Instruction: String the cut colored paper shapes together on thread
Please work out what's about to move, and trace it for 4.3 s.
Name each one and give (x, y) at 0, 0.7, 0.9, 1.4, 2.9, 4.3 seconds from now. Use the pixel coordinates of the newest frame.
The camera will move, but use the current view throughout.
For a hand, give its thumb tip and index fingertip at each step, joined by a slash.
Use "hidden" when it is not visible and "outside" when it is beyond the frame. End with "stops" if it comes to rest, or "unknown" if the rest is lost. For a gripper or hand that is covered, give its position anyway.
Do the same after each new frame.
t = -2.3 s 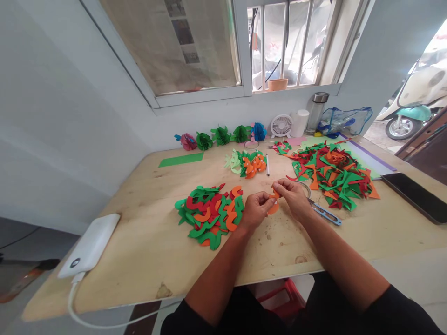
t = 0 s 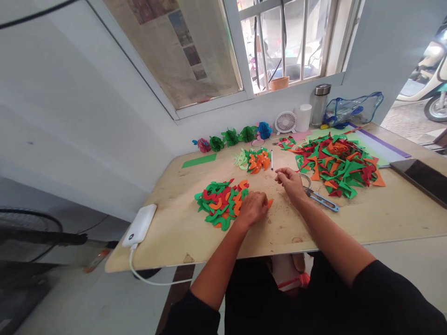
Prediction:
pile of green, red and orange wavy paper shapes: (221, 203) (221, 203) (221, 203) (221, 203) (221, 203) (238, 207)
left hand: (263, 205)/(267, 207) (255, 212)/(258, 209) (258, 217)/(260, 214) (239, 249)/(239, 258) (252, 234)/(253, 224) (230, 210)/(225, 202)
right hand: (278, 174)/(276, 173) (275, 178)/(273, 178) (275, 179)/(272, 179) (274, 180)/(271, 180) (272, 181)/(270, 181) (270, 184)/(267, 186)

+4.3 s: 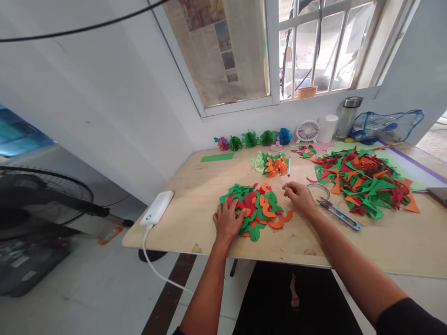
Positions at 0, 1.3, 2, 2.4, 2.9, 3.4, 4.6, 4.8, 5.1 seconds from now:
orange wavy paper cutout: (281, 221) (287, 216) (285, 206) (289, 188) (283, 193) (277, 198) stops
blue-handled thread snips: (342, 216) (342, 216) (342, 216) (342, 216) (342, 216) (331, 203) (336, 184) (335, 185) (333, 186)
thin white tape roll: (319, 193) (319, 193) (319, 193) (319, 193) (319, 193) (315, 193) (312, 182) (313, 182) (314, 185)
pile of green, red and orange wavy paper shapes: (250, 207) (238, 206) stops
left hand: (242, 210)/(238, 201) (281, 220)/(281, 218) (285, 203)/(284, 205) (288, 185)/(285, 185) (298, 196)/(302, 192) (315, 203)/(316, 204) (311, 189)/(309, 188) (313, 191)/(313, 189) (314, 192)/(314, 187)
right hand: (285, 189)/(282, 191) (291, 185)/(287, 186) (291, 183)/(287, 185) (309, 173)/(303, 176) (328, 168)/(322, 168) (327, 206)/(328, 204) (320, 181)/(322, 182) (320, 182)/(322, 185) (318, 185)/(322, 188)

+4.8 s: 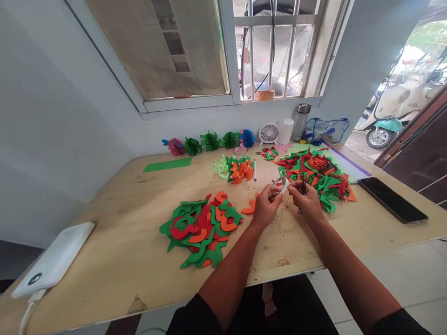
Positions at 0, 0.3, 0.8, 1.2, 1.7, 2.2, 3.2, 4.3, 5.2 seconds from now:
blue-handled thread snips: (303, 190) (301, 191) (305, 190) (288, 197) (285, 195) (285, 192) (286, 193) (290, 195) (290, 195)
thin white tape roll: (281, 186) (282, 188) (272, 183) (267, 184) (268, 182) (278, 189) (278, 192) stops
left hand: (283, 196)/(282, 194) (283, 197)/(283, 191) (276, 191)/(276, 184) (274, 188)/(272, 185) (273, 189)/(270, 188) (278, 192)/(275, 191) stops
right hand: (288, 187)/(290, 188) (287, 190)/(290, 192) (292, 187)/(294, 189) (280, 194)/(281, 198) (278, 195)/(279, 201) (282, 193)/(278, 199) stops

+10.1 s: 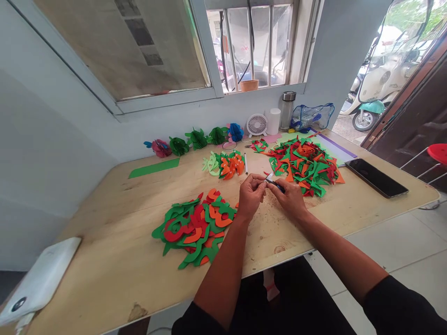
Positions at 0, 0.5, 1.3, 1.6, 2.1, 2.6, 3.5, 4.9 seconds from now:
left hand: (269, 183)/(264, 181) (269, 183)/(264, 182) (275, 188)/(271, 184) (273, 187)/(272, 182) (271, 185)/(272, 183) (269, 182)/(268, 181) (269, 183)/(269, 183) (271, 192)/(272, 177)

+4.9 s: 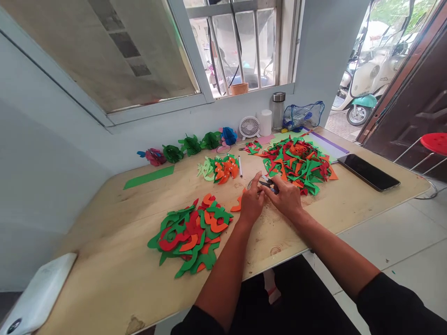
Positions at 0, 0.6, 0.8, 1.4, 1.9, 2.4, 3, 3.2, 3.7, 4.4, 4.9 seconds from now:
left hand: (265, 193)/(265, 179) (254, 184)/(256, 183) (255, 183)/(255, 185) (257, 183)/(258, 187) (256, 185)/(257, 188) (256, 185)/(258, 188) (254, 185)/(254, 188) (253, 184)/(254, 187) (254, 183)/(254, 186) (252, 181)/(254, 185) (232, 175)/(236, 178)
right hand: (263, 187)/(269, 185) (262, 188)/(268, 185) (263, 188)/(268, 185) (263, 189)/(266, 186) (263, 190)/(265, 187) (263, 191)/(266, 188) (268, 190)/(270, 185) (269, 191)/(271, 187) (269, 188)/(271, 185) (267, 187)/(266, 186) (260, 194)/(259, 193)

